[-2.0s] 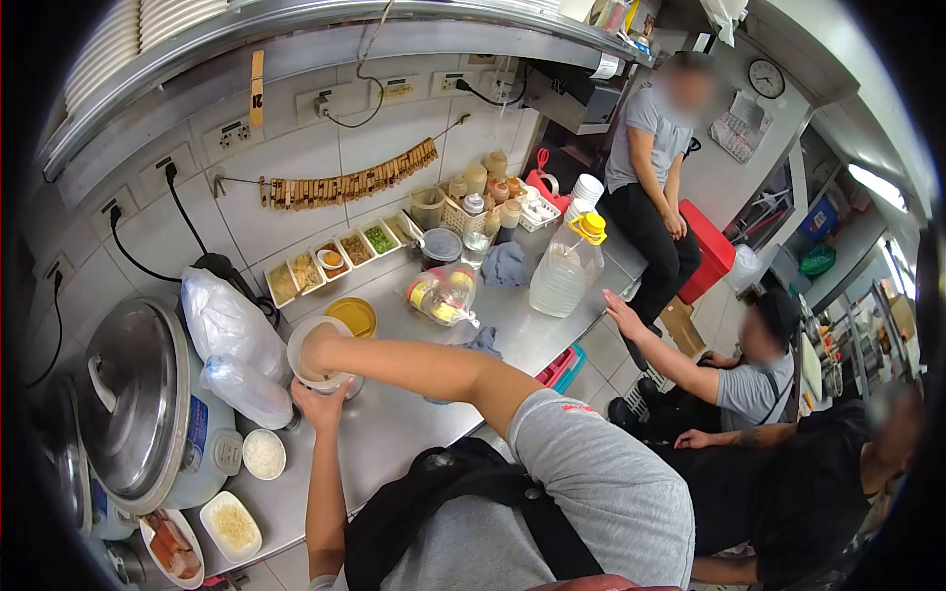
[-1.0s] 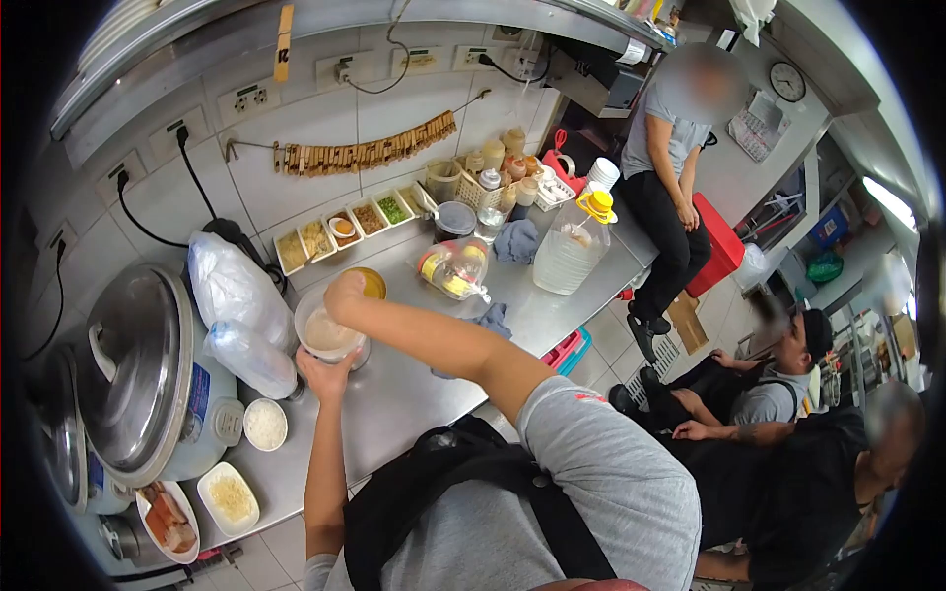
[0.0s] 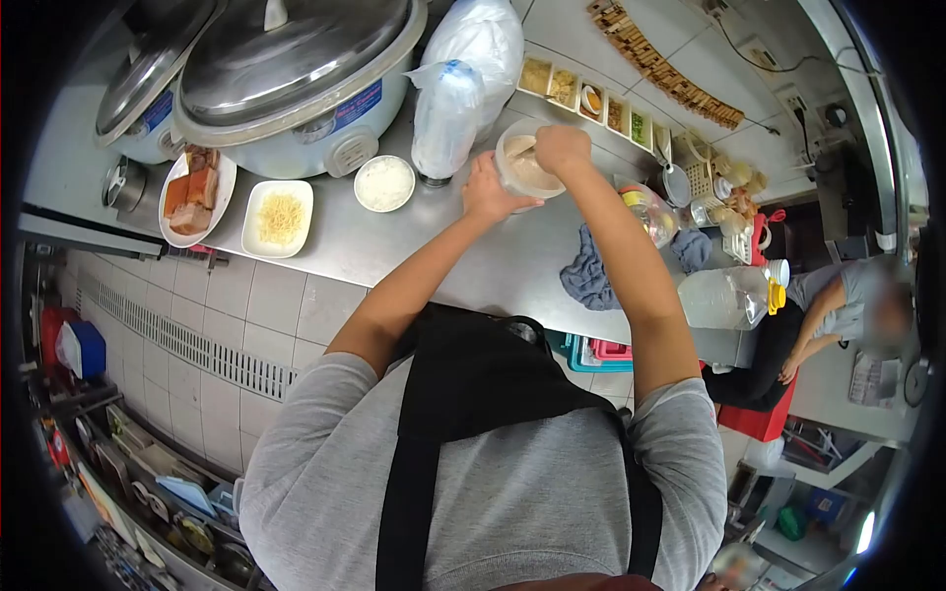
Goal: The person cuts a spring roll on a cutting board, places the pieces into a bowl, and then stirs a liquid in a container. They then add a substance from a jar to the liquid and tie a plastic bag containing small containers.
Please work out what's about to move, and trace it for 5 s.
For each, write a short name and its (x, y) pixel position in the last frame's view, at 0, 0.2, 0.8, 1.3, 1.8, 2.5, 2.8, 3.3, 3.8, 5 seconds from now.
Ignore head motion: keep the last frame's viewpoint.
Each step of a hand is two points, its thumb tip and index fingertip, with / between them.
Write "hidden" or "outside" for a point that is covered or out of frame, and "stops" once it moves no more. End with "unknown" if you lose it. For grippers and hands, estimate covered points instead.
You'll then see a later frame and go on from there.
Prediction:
metal spoon: (523, 152) (542, 163) (545, 159) (540, 176) (532, 168) (552, 168) (525, 158) (526, 159) (535, 162) (541, 150)
right hand: (546, 150)/(544, 149) (556, 155)/(560, 152) (560, 141)/(563, 139) (549, 169)/(552, 166) (546, 164)/(551, 160) (568, 157)/(569, 158) (540, 156)/(541, 156) (544, 160)/(546, 159) (551, 166)/(550, 163) (551, 142)/(557, 140)

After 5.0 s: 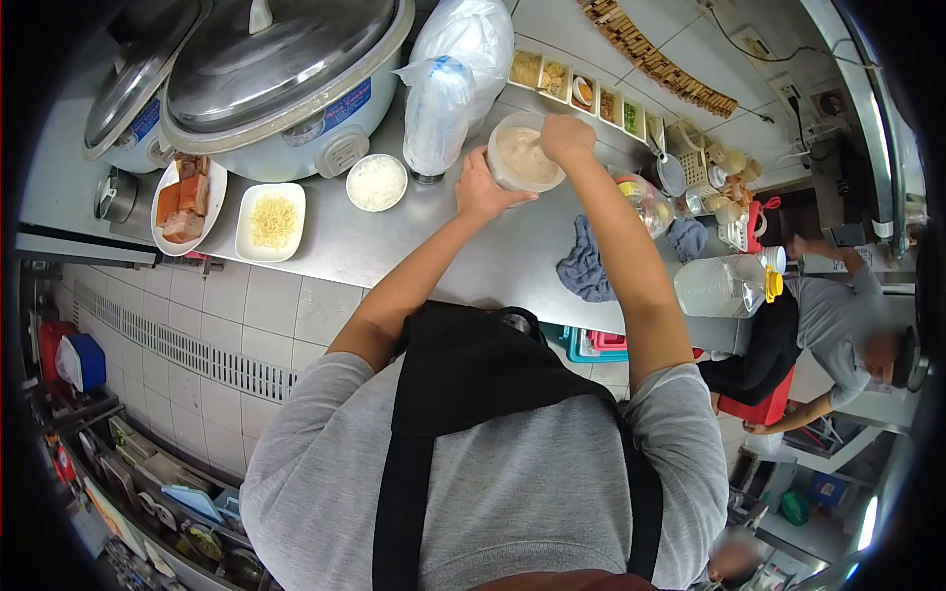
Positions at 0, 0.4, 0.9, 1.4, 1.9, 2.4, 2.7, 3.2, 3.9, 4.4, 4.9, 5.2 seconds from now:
metal spoon: (534, 143) (521, 152) (533, 151) (531, 152) (526, 147) (529, 141) (541, 144) (526, 146) hidden hidden hidden (516, 152)
right hand: (544, 136)/(550, 133) (533, 147)/(535, 148) (547, 149)/(552, 149) (546, 151)/(550, 150) (546, 146)/(547, 144) (558, 135)/(556, 135) (560, 143)/(557, 144) (541, 146)/(541, 146) (548, 148)/(546, 146) (539, 150)/(538, 150) (545, 148)/(545, 147) (531, 146)/(534, 144)

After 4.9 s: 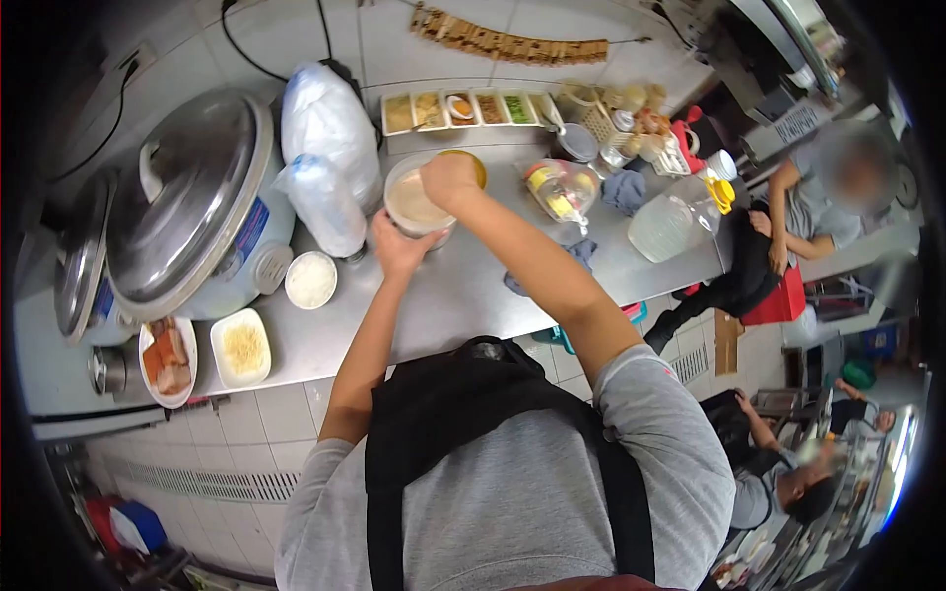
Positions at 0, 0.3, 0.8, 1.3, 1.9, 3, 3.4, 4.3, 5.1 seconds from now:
metal spoon: hidden (411, 200) (415, 200) (431, 203) (413, 174) (421, 200) (443, 190) (413, 185) (437, 181)
right hand: (433, 184)/(435, 181) (420, 188)/(424, 184) (422, 191)/(422, 190) (440, 196)/(440, 192) (419, 167)/(427, 164) (426, 195)/(428, 194) (444, 183)/(448, 182) (428, 181)/(431, 184) (442, 179)/(446, 174)

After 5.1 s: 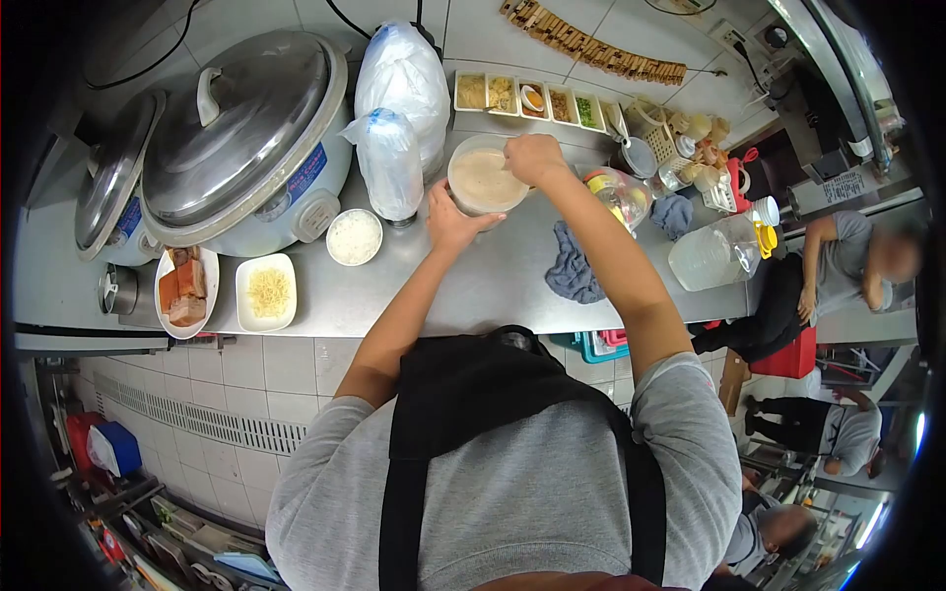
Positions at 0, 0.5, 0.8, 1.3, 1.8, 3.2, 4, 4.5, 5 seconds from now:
metal spoon: (504, 165) (480, 179) (477, 180) hidden hidden hidden (516, 163) stops
left hand: (501, 216)/(448, 181) (501, 217)/(448, 180) (501, 216)/(447, 180) (501, 216)/(447, 181) (501, 217)/(448, 180) (495, 216)/(448, 180) (522, 255)/(514, 245) (625, 235)/(615, 244) (621, 230)/(617, 239)
right hand: (510, 165)/(514, 161) (486, 173)/(485, 173) (485, 172)/(484, 172) (514, 176)/(515, 177) (506, 165)/(511, 164) (505, 181)/(505, 178) (657, 194)/(665, 195) (625, 238)/(628, 238) (630, 238)/(628, 238)

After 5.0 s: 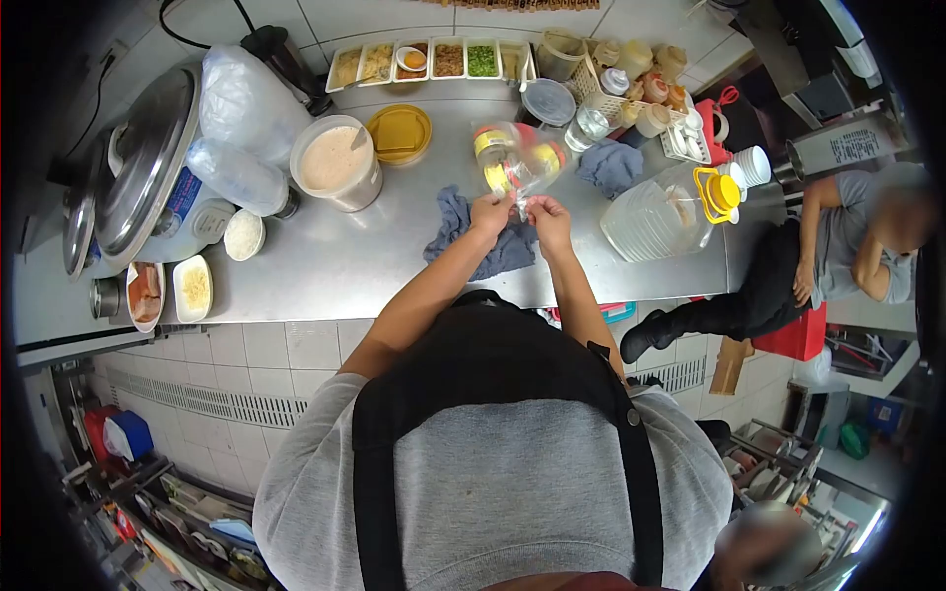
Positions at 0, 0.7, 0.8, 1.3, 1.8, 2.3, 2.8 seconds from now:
left hand: (515, 191)/(515, 203) (505, 179)/(504, 192) (491, 175)/(491, 187) (503, 184)/(495, 192) (505, 188)/(497, 196) stops
right hand: (527, 201)/(524, 201) (551, 202)/(545, 201) (561, 196)/(554, 197) (500, 202)/(503, 200) (511, 212)/(512, 209) (504, 213)/(507, 206) (510, 209)/(512, 208)

